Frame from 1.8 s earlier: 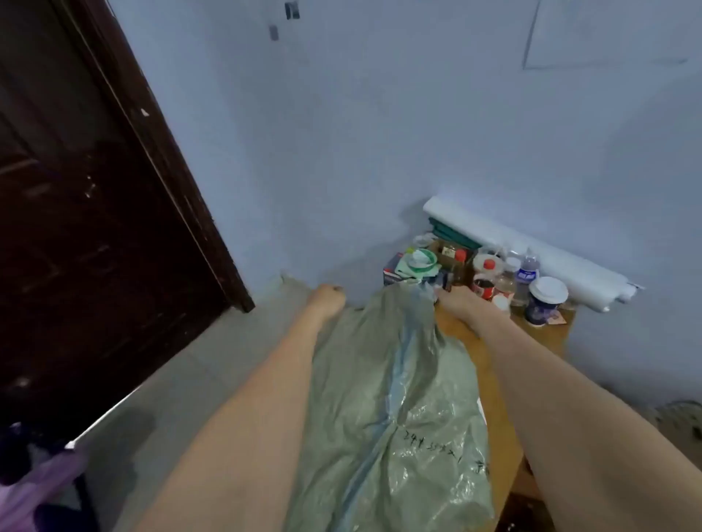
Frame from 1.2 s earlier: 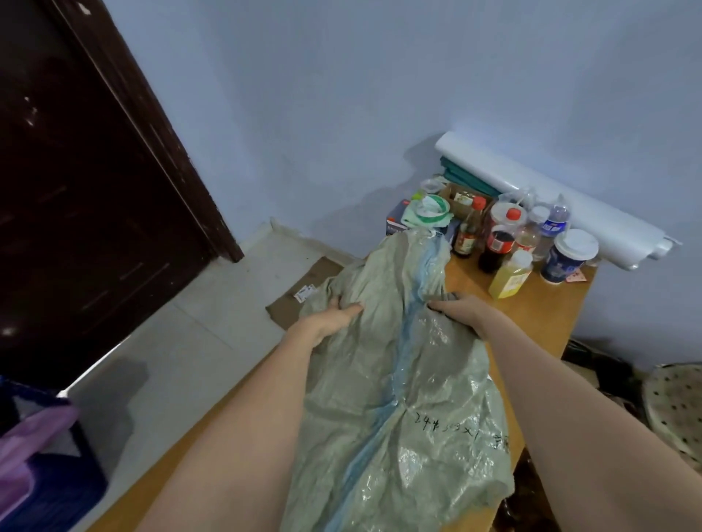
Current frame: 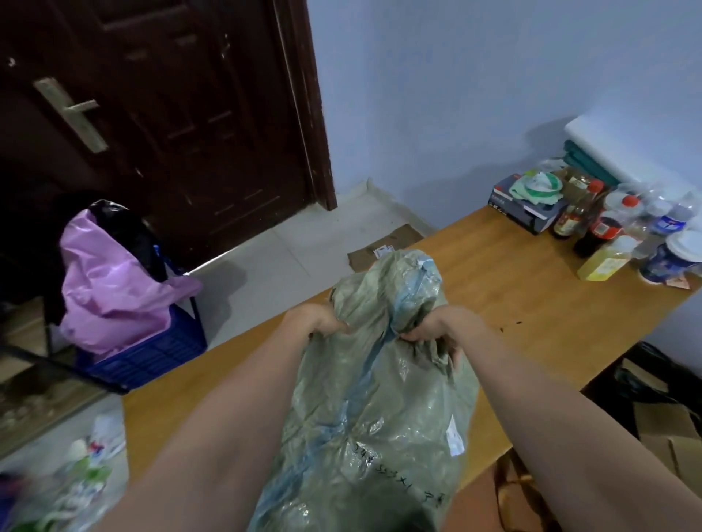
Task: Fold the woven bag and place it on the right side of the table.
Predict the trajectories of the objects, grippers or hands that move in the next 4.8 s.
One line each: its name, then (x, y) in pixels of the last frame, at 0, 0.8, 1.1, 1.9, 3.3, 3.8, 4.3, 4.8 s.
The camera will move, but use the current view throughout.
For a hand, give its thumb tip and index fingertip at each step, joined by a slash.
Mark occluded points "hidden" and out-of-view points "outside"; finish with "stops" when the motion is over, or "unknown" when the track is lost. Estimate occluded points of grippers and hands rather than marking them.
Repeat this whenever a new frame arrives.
green woven bag with blue stripe: (375, 400) (396, 374) (377, 378) (349, 390) (283, 435) (280, 431) (275, 415) (261, 406)
left hand: (356, 329)/(339, 313) (410, 297)/(403, 287) (379, 296)/(390, 287) (320, 282)/(323, 278) (228, 295)/(249, 287) (225, 338)/(235, 328) (190, 290)/(233, 297) (264, 320)/(255, 285)
right hand: (403, 334)/(421, 325) (419, 278)/(412, 283) (425, 278)/(453, 283) (398, 267)/(404, 266) (195, 349)/(208, 254) (203, 352)/(208, 341) (201, 291)/(201, 252) (163, 228)/(189, 214)

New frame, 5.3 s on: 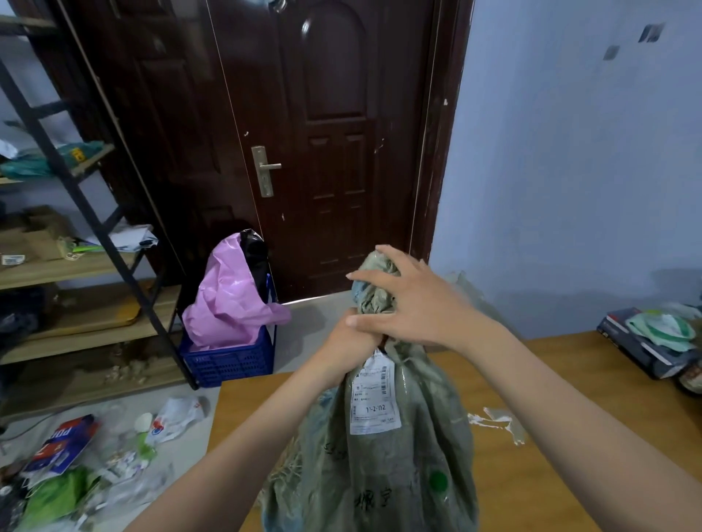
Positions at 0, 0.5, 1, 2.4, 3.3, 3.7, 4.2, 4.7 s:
green woven bag with blue stripe: (384, 417) (389, 432) (392, 411) (397, 362) (391, 372) (383, 380) (388, 395) (396, 382)
left hand: (386, 324)/(392, 316) (418, 357)/(403, 329) (437, 341)/(402, 272) (423, 307)/(417, 269) (417, 288)/(402, 258) (402, 278)/(395, 260) (419, 302)/(417, 274) (416, 346)/(378, 244)
right hand: (346, 318)/(346, 275) (384, 312)/(393, 313) (378, 265)/(399, 271) (370, 188)/(383, 200) (384, 188)/(384, 216) (373, 206)/(376, 181) (367, 278)/(377, 251) (390, 262)/(392, 250)

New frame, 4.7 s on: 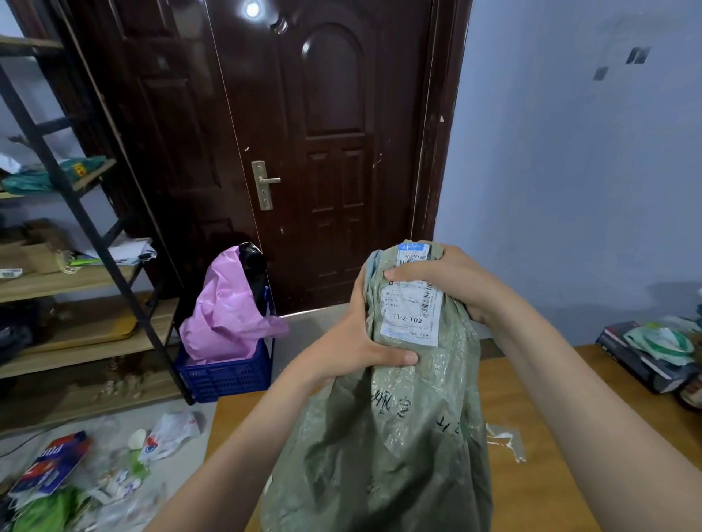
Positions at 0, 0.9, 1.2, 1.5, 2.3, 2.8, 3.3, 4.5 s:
green woven bag with blue stripe: (395, 400) (398, 401) (397, 404) (392, 406) (400, 380) (400, 383) (398, 384) (430, 341)
left hand: (415, 363)/(376, 261) (426, 323)/(387, 259) (415, 303)/(397, 266) (408, 320)/(394, 280) (417, 326)/(385, 248) (416, 322)/(386, 250) (416, 324)/(385, 255) (440, 272)/(399, 193)
right hand: (389, 279)/(391, 267) (401, 228)/(402, 221) (381, 334)/(372, 249) (391, 345)/(369, 268) (397, 269)/(393, 240) (394, 270)/(391, 246) (392, 273)/(388, 249) (415, 212)/(410, 187)

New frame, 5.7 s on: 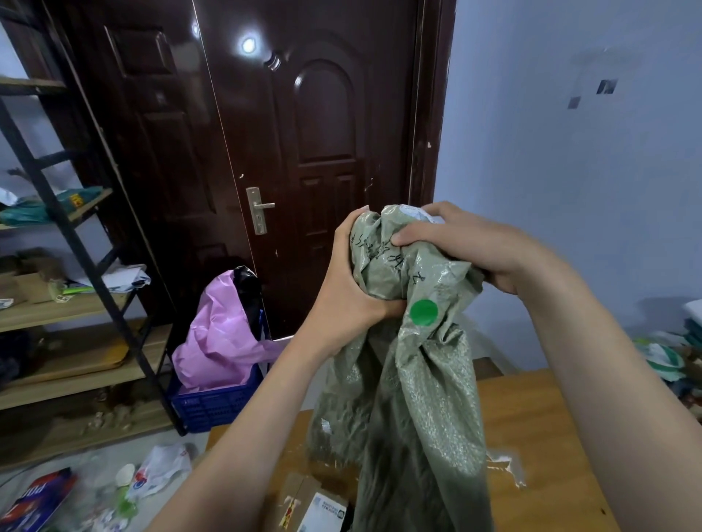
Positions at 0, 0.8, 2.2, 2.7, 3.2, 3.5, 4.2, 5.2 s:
green woven bag with blue stripe: (408, 367) (398, 369) (401, 335) (392, 340) (392, 324) (398, 323) (385, 340) (393, 317)
left hand: (415, 304)/(373, 215) (407, 296)/(367, 222) (406, 258)/(348, 203) (402, 266)/(359, 216) (415, 313)/(356, 212) (422, 286)/(353, 210) (399, 268)/(341, 207) (405, 304)/(344, 201)
right hand: (389, 241)/(397, 230) (390, 292)/(379, 220) (405, 200)/(426, 136) (395, 270)/(388, 192) (405, 235)/(410, 182) (401, 230)/(398, 214) (381, 286)/(392, 180) (405, 257)/(408, 192)

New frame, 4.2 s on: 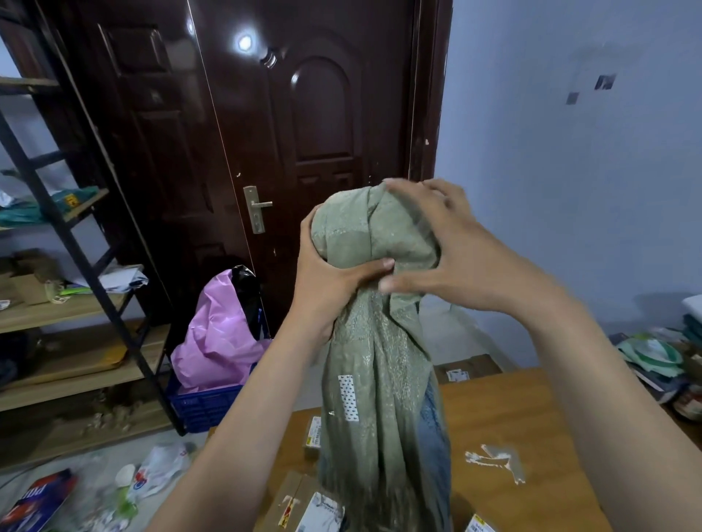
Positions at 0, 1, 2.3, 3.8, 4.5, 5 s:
green woven bag with blue stripe: (381, 340) (389, 316) (383, 309) (391, 279) (381, 284) (392, 286)
left hand: (395, 267)/(336, 206) (401, 304)/(339, 200) (399, 301)/(330, 205) (405, 311)/(338, 212) (398, 285)/(331, 222) (404, 300)/(343, 215)
right hand: (376, 286)/(386, 178) (401, 256)/(403, 190) (387, 275)/(394, 202) (400, 265)/(405, 200) (379, 286)/(403, 175) (409, 278)/(401, 198)

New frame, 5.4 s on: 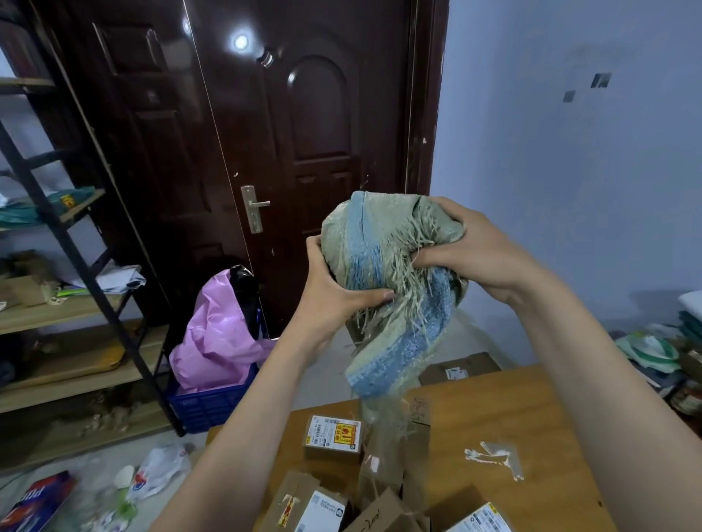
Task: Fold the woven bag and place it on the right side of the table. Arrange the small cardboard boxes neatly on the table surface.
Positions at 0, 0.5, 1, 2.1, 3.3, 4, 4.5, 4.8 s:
green woven bag with blue stripe: (393, 280) (381, 279) (399, 254) (571, 294) (648, 408) (647, 406) (658, 410) (658, 410)
left hand: (394, 297)/(347, 240) (382, 268)/(323, 217) (411, 288)/(344, 206) (572, 320)/(514, 267) (625, 418)/(614, 388) (621, 403)/(608, 373) (531, 336)/(527, 321) (419, 319)/(415, 304)
right hand: (414, 264)/(404, 214) (382, 291)/(401, 190) (414, 264)/(433, 202) (575, 300)/(596, 296) (653, 422)/outside (658, 411)/outside (558, 341)/(579, 337) (448, 322)/(464, 312)

